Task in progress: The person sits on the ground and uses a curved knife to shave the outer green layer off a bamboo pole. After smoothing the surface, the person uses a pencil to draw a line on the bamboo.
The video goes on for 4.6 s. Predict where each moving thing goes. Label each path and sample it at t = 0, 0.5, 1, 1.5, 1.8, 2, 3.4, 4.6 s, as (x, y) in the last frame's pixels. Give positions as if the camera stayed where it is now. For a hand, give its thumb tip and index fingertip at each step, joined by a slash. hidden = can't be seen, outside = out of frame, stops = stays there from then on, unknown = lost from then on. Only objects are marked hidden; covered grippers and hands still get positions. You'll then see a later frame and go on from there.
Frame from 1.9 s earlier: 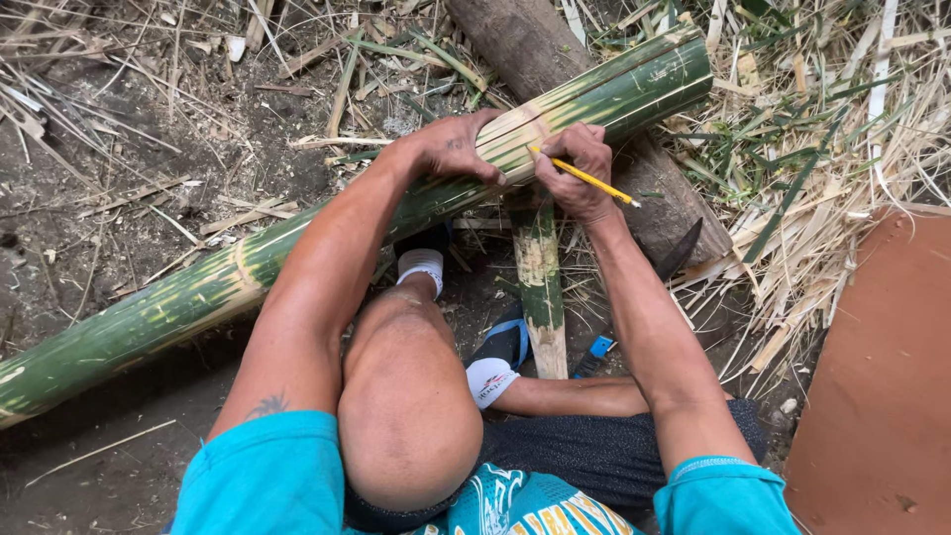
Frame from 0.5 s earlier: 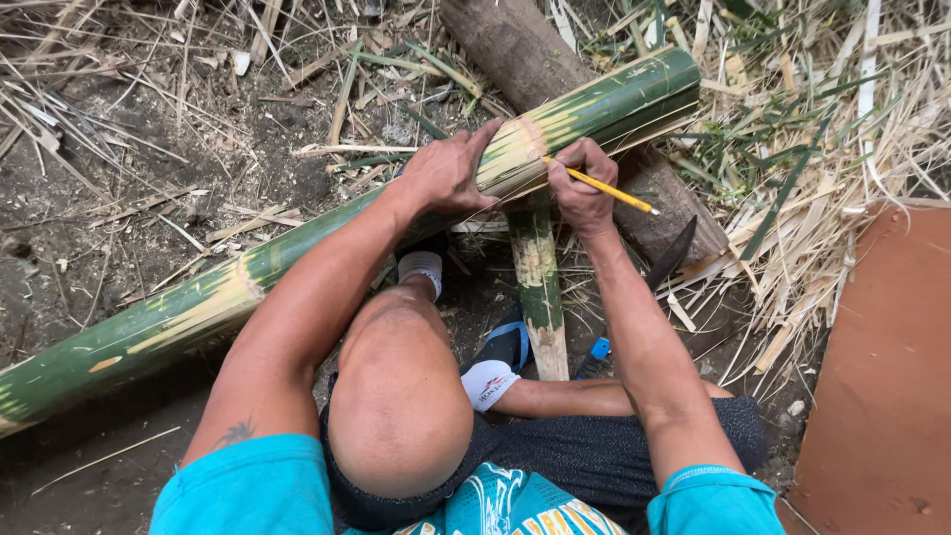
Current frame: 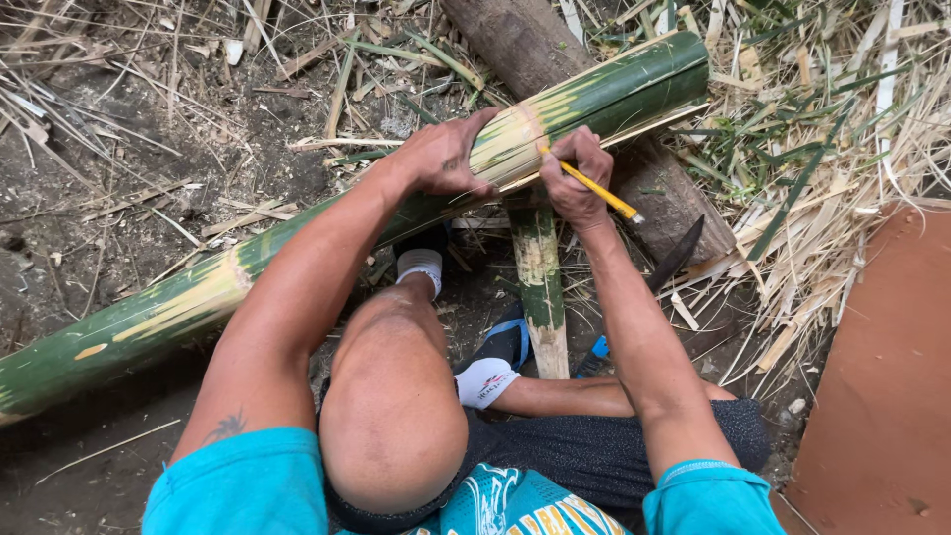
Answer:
yellow pencil: (591, 184) (600, 185) (588, 205) (583, 198) (595, 203) (587, 199) (599, 179) (587, 188)
left hand: (488, 199)/(495, 109) (484, 198)/(498, 135) (484, 228)/(493, 129) (482, 228)/(491, 127) (485, 209)/(492, 114) (484, 207)/(488, 112) (490, 200)/(473, 111) (485, 194)/(466, 114)

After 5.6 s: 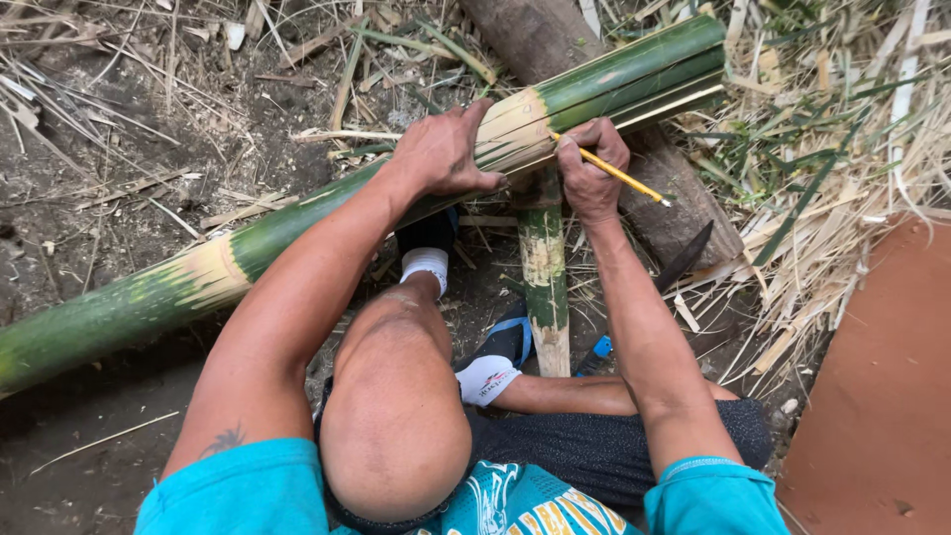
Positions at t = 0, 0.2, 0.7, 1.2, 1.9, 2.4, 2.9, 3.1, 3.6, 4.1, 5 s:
long green bamboo pole: (275, 242) (288, 242) (275, 229) (275, 227) (259, 226) (256, 220) (281, 264) (341, 237) (344, 176) (513, 158) (484, 185)
yellow pencil: (611, 169) (625, 161) (607, 138) (612, 132) (590, 145) (586, 148) (727, 157) (845, 207) (808, 334) (717, 330) (635, 382)
left hand: (500, 182)/(485, 99) (506, 189)/(501, 85) (497, 171)/(494, 81) (495, 168)/(489, 82) (486, 163)/(478, 83) (485, 160)/(479, 82) (496, 206)/(491, 97) (361, 254)/(362, 151) (278, 244)/(276, 158) (405, 223)/(427, 125) (423, 212)/(423, 143)
right hand: (569, 134)/(582, 142) (574, 129)/(586, 127) (557, 117)/(569, 120) (563, 119)/(575, 122) (546, 129)/(557, 133) (553, 123)/(563, 129) (670, 140)/(685, 134) (765, 194)/(774, 187) (749, 303)/(753, 294) (660, 322)/(668, 310) (616, 340)/(624, 337)

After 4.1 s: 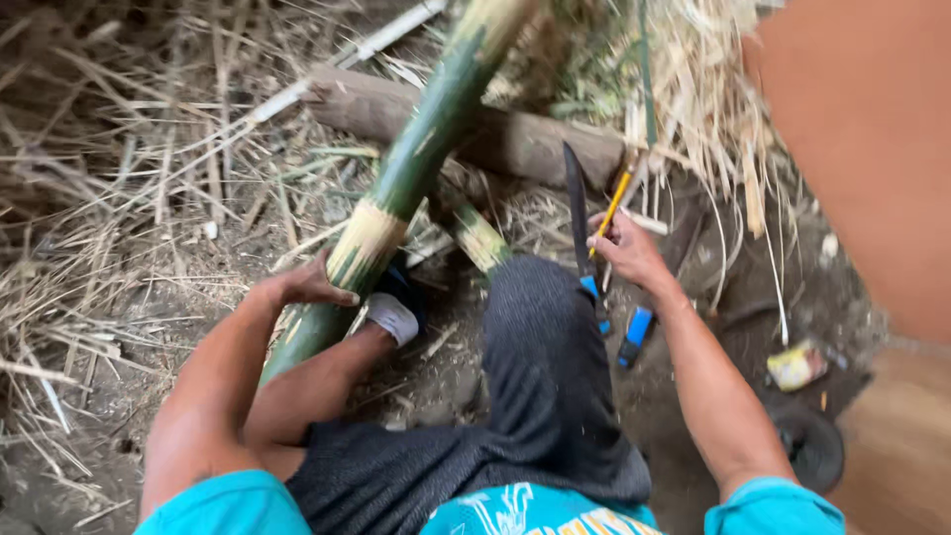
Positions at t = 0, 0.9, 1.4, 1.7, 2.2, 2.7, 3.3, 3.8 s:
long green bamboo pole: (386, 208) (377, 236) (371, 238) (375, 231) (364, 246) stops
yellow pencil: (611, 211) (624, 306) (618, 301) (618, 301) (618, 301) (618, 301) hidden hidden
curved machete with blue handle: (581, 230) (581, 230) (564, 226) (609, 76) (492, 115) (451, 110) (452, 104) (449, 1)
short bamboo club: (478, 238) (478, 238) (478, 238) (478, 238) (478, 238) (478, 238) (630, 46) (491, 54)
left hand: (353, 301)/(331, 231) (363, 287)/(330, 241) (371, 285)/(344, 243) (385, 280)/(352, 234) (495, 190)/(471, 137) (463, 128)/(441, 104) (473, 127)/(452, 96) outside/(465, 0)
right hand: (595, 245)/(596, 232) (598, 290)/(606, 284) (571, 268)/(579, 270) (563, 166)/(547, 177) (509, 95)/(487, 118) (521, 278)/(522, 268) (620, 137)/(658, 94) (539, 104)/(545, 20)

